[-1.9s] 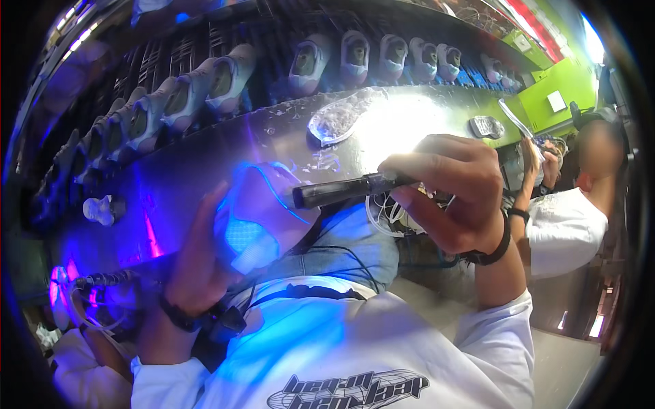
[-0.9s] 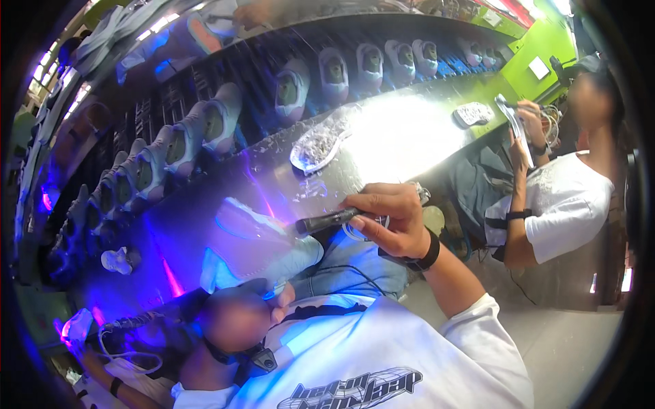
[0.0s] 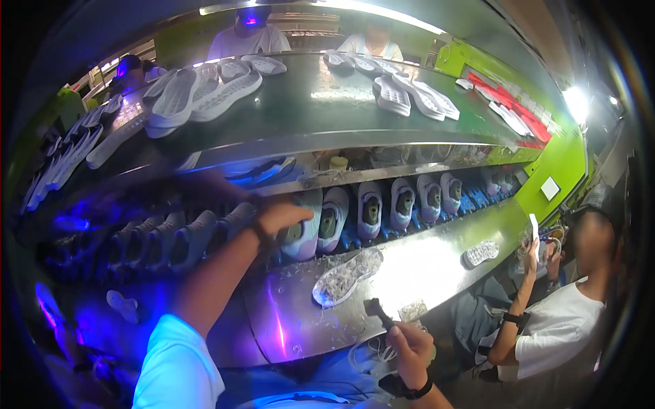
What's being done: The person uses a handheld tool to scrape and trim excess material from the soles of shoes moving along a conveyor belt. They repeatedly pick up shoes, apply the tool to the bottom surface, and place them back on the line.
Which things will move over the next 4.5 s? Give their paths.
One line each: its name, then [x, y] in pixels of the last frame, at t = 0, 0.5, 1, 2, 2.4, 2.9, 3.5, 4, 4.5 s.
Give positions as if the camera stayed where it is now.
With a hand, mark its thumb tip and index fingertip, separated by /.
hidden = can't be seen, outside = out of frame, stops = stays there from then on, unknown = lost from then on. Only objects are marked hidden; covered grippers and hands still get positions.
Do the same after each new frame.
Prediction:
black-handled brush tool: [383, 317] [377, 322] [361, 330] [284, 340] [263, 337] [262, 353] [267, 386] [287, 395] [288, 386]
white sneaker upper: [302, 225] [299, 212] stops
white sneaker upper: [192, 240] [192, 240] [208, 237] [210, 373] [221, 378] [219, 376] [222, 381] [230, 375] [229, 373]
left hand: [311, 217]/[301, 192] [295, 192]/[292, 179] [224, 236]/[214, 214] [249, 383]/[222, 351] [249, 392]/[229, 371] [246, 390]/[224, 372] [247, 386]/[226, 365] [256, 379]/[234, 347] [255, 380]/[231, 345]
right hand: [394, 330]/[389, 337] [387, 333]/[381, 333] [376, 345]/[368, 347] [298, 352]/[303, 358] [276, 347]/[279, 347] [277, 364]/[278, 359] [286, 396]/[285, 389] [305, 404]/[302, 392] [303, 400]/[302, 388]

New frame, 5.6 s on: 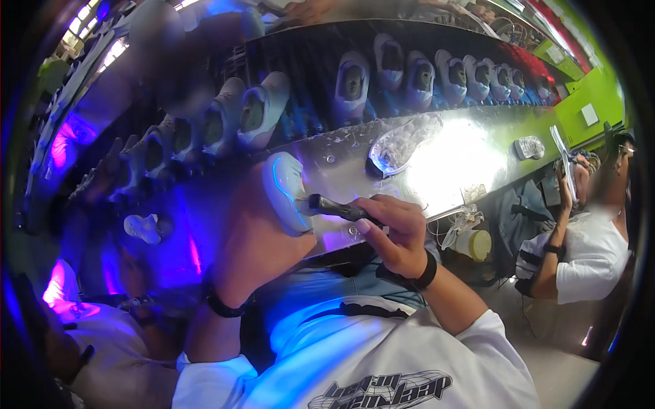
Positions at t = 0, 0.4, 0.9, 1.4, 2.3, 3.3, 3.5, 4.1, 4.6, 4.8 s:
black-handled brush tool: [337, 209] [328, 219] [346, 222] [361, 227] [398, 292] [424, 249] [415, 243] [398, 218] [459, 192] [458, 196]
white sneaker upper: [287, 194] [268, 179] [278, 233] [314, 282] [299, 260] [307, 254] [309, 250] [338, 278] [376, 91] [351, 74]
left hand: [306, 226]/[297, 177] [286, 225]/[271, 169] [281, 245]/[241, 183] [313, 306]/[288, 221] [265, 243]/[258, 201] [287, 267]/[324, 269] [293, 273]/[341, 280] [337, 281]/[356, 269] [372, 94]/[348, 65] [363, 72]/[344, 48]
right hand: [360, 224]/[354, 204] [346, 231]/[344, 219] [369, 239]/[366, 225] [393, 249]/[391, 234] [439, 297]/[432, 279] [467, 248]/[465, 225] [454, 244]/[449, 221] [426, 231]/[418, 225] [474, 210]/[463, 220] [471, 214]/[460, 219]

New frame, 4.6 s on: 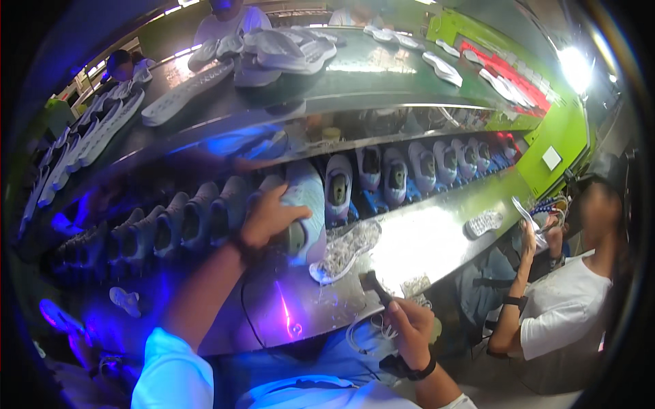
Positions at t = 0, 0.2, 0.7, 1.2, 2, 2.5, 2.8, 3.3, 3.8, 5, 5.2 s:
black-handled brush tool: [379, 290] [379, 294] [373, 294] [362, 309] [261, 328] [245, 342] [242, 345] [247, 373] [260, 391] [228, 320] [229, 325]
white sneaker upper: [303, 213] [295, 191] stops
white sneaker upper: [227, 210] [228, 211] [229, 216] [230, 222] [234, 362] [236, 375] [233, 374] [234, 373] [239, 358] [221, 305] [209, 294]
left hand: [306, 212]/[292, 185] [310, 186]/[296, 164] [260, 186]/[262, 179] [208, 210]/[208, 202] [232, 377]/[204, 349] [232, 384]/[204, 367] [230, 383]/[202, 368] [227, 380]/[205, 363] [231, 371]/[205, 345] [211, 335]/[199, 299] [207, 334]/[198, 303]
right hand: [392, 305]/[386, 314] [392, 308]/[384, 313] [387, 309]/[379, 311] [377, 325]/[367, 329] [273, 339]/[279, 343] [259, 354]/[261, 354] [257, 355]/[260, 353] [262, 384]/[264, 380] [277, 402]/[275, 389] [244, 333]/[238, 319] [243, 335]/[239, 324]

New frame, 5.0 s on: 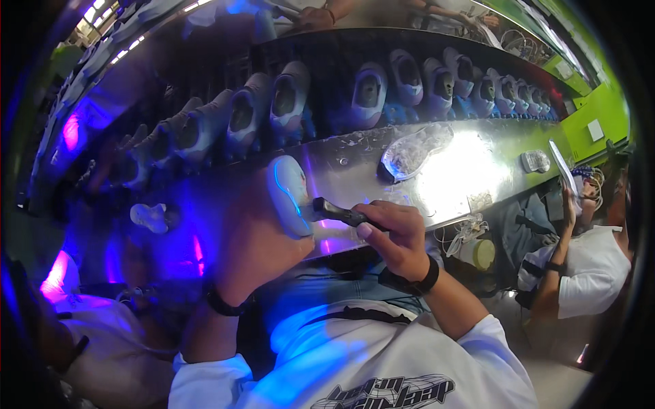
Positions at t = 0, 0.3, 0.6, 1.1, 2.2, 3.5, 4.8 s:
black-handled brush tool: [340, 213] [328, 219] [332, 221] [331, 221] [358, 285] [415, 225] [459, 189]
white sneaker upper: [290, 197] [273, 184] [262, 184] [290, 255] [274, 243] [314, 237] [379, 88]
left hand: [307, 234]/[298, 186] [298, 233]/[287, 192] [279, 229]/[244, 162] [284, 274]/[259, 206] [256, 247]/[249, 201] [290, 255]/[329, 268] [384, 78]/[367, 73]
right hand: [361, 229]/[354, 211] [346, 233]/[341, 218] [347, 236]/[345, 227] [356, 239]/[355, 226] [389, 293]/[383, 278] [453, 232]/[447, 208] [468, 209]/[460, 212]

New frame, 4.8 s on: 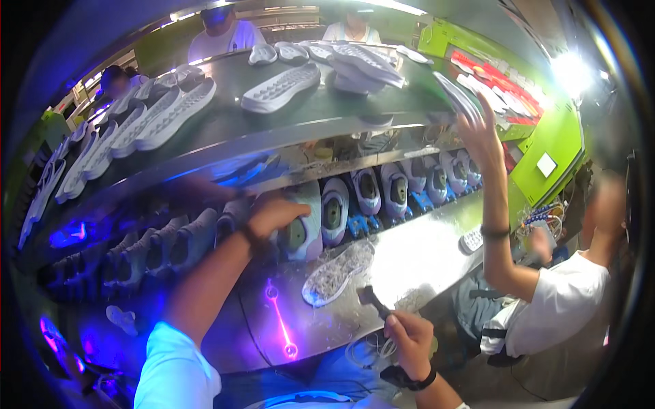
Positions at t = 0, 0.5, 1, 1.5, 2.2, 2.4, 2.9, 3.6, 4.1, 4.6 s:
black-handled brush tool: [377, 304] [373, 308] [352, 326] [288, 344] [238, 341] [236, 345] [233, 352] [235, 382] [241, 400] [263, 387]
white sneaker upper: [302, 221] [292, 209] stops
white sneaker upper: [231, 225] [230, 231] [230, 237] [203, 288] [229, 381] [228, 383] [225, 383] [226, 380] [228, 372] [250, 359]
left hand: [303, 212]/[292, 207] [287, 202]/[276, 192] [220, 228]/[216, 222] [191, 321]/[174, 287] [227, 397]/[201, 378] [226, 398]/[200, 380] [225, 399]/[197, 382] [221, 395]/[201, 379] [227, 393]/[194, 366] [233, 380]/[202, 348]
right hand: [387, 320]/[383, 323] [382, 322]/[377, 323] [366, 343]/[361, 344] [305, 365]/[309, 356] [251, 352]/[255, 353] [248, 355]/[253, 356] [245, 362]/[251, 364] [251, 390]/[254, 388] outside/[256, 400] [280, 402]/[278, 392]

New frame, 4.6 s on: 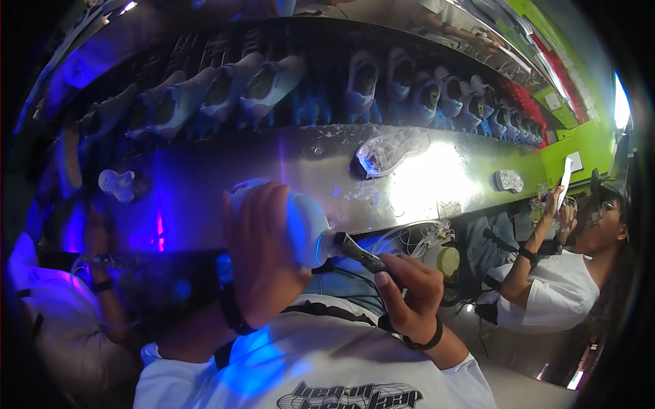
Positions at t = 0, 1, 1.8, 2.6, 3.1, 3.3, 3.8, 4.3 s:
black-handled brush tool: [358, 253] [305, 181] [318, 193] [343, 253] [374, 267] [390, 254] [406, 223] [378, 217]
white sneaker upper: [292, 227] [261, 144] [251, 196] [271, 232] [273, 225] [275, 233] [284, 230] [284, 226]
left hand: [302, 244]/[288, 187] [272, 187]/[268, 141] [247, 218]/[227, 149] [257, 241]/[245, 175] [244, 210]/[247, 173] [240, 238]/[249, 194] [272, 259]/[279, 231] [297, 291]/[303, 259]
right hand: [377, 274]/[378, 259] [320, 198]/[318, 183] [337, 216]/[335, 206] [377, 266]/[371, 253] [414, 277]/[411, 257] [432, 263]/[431, 241] [447, 231]/[445, 204] [409, 228]/[400, 209]

